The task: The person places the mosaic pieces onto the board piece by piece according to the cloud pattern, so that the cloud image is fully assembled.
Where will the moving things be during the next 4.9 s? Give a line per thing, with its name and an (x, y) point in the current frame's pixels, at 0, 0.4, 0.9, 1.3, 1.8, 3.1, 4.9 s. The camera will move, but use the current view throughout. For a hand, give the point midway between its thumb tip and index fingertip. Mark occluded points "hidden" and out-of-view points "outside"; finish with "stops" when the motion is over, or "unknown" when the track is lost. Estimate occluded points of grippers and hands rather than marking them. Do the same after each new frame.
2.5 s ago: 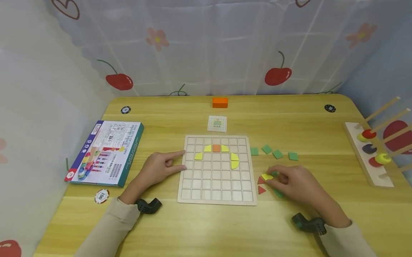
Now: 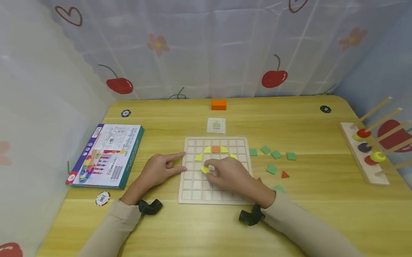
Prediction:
green square tile: (253, 152) (253, 152) (253, 152) (253, 152) (253, 152) (253, 152) (209, 157)
right hand: (208, 171) (200, 167) (200, 166) (201, 166) (206, 164) (258, 154) (215, 158)

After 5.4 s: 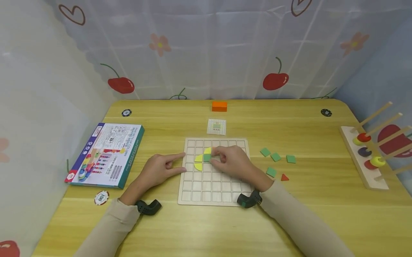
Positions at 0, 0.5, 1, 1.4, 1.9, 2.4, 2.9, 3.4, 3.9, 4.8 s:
green square tile: (265, 152) (265, 152) (265, 152) (265, 152) (265, 152) (264, 152) (250, 152) (230, 158) (217, 159) (216, 159)
right hand: (213, 159) (216, 155) (257, 151) (268, 151) (267, 154) (268, 154) (255, 155) (234, 160) (221, 160) (219, 159)

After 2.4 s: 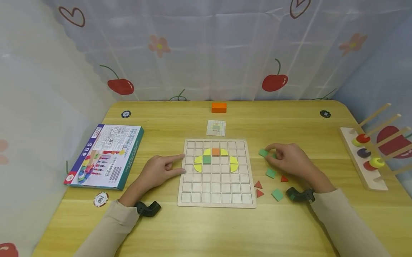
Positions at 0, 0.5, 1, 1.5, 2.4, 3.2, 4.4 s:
green square tile: (263, 153) (250, 153) (230, 159) (216, 160) stops
right hand: (268, 155) (254, 156) (234, 161) (221, 161) (219, 160) (255, 159) (276, 160)

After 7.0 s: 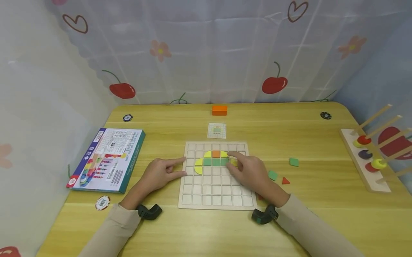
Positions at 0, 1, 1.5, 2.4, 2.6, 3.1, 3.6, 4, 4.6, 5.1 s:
green square tile: (294, 162) (293, 162) (293, 162) (269, 161) (256, 164) (226, 171) stops
right hand: (229, 159) (298, 161) (296, 163) (272, 164) (259, 166) (230, 174) (228, 171) (227, 171) (264, 169) (278, 176)

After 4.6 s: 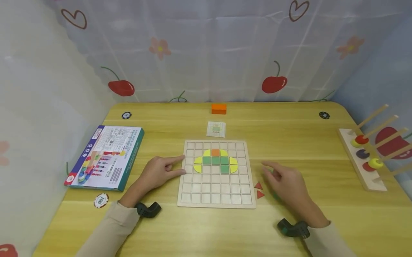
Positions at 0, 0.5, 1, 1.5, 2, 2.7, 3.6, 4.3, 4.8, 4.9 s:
green square tile: (271, 174) (271, 174) (270, 174) (263, 174) (242, 177) (216, 170) stops
right hand: (263, 168) (277, 174) (275, 176) (267, 177) (247, 180) (220, 172) (219, 170) (260, 177) (284, 190) (284, 190)

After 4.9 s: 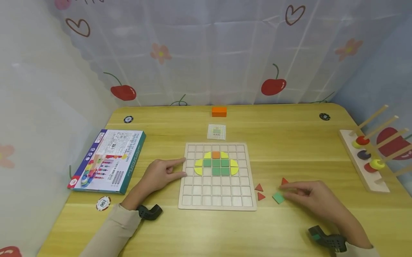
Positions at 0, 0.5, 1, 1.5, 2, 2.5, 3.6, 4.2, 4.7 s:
green square tile: (278, 198) (278, 197) (277, 199) (274, 199) (253, 190) (222, 183) (207, 171) stops
right hand: (285, 192) (283, 194) (281, 197) (277, 198) (256, 194) (225, 185) (209, 171) (232, 178) (260, 185)

